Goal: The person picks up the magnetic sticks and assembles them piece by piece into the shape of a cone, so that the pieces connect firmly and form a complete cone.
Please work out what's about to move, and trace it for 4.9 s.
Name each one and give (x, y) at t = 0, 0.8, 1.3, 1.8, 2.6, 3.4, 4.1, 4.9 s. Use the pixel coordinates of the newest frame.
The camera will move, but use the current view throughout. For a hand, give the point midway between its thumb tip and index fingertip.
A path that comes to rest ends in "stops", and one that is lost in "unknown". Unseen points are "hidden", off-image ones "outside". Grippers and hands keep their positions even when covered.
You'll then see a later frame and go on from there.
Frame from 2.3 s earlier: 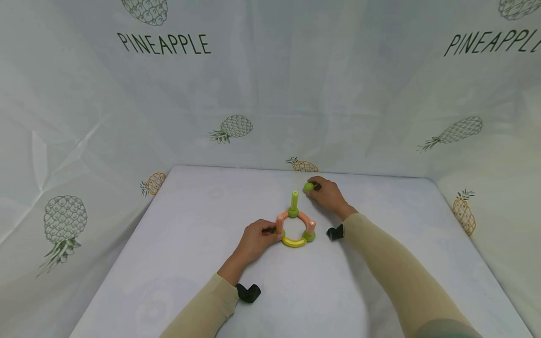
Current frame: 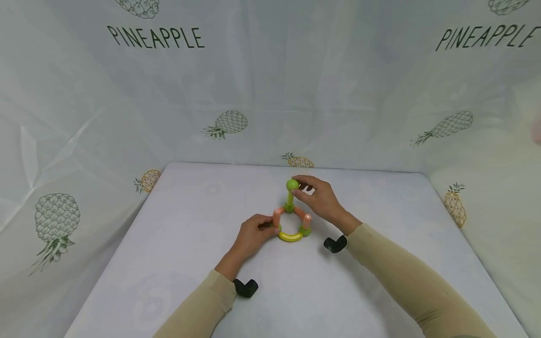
green magnetic ball: (292, 185) (288, 193) (287, 196) (288, 196) (288, 196) (289, 196) (294, 199) (294, 200)
left hand: (279, 227) (281, 224) (281, 224) (281, 223) (288, 197) (293, 198) (298, 200) (298, 200)
right hand: (293, 187) (290, 196) (288, 198) (291, 196) (314, 217) (306, 223) stops

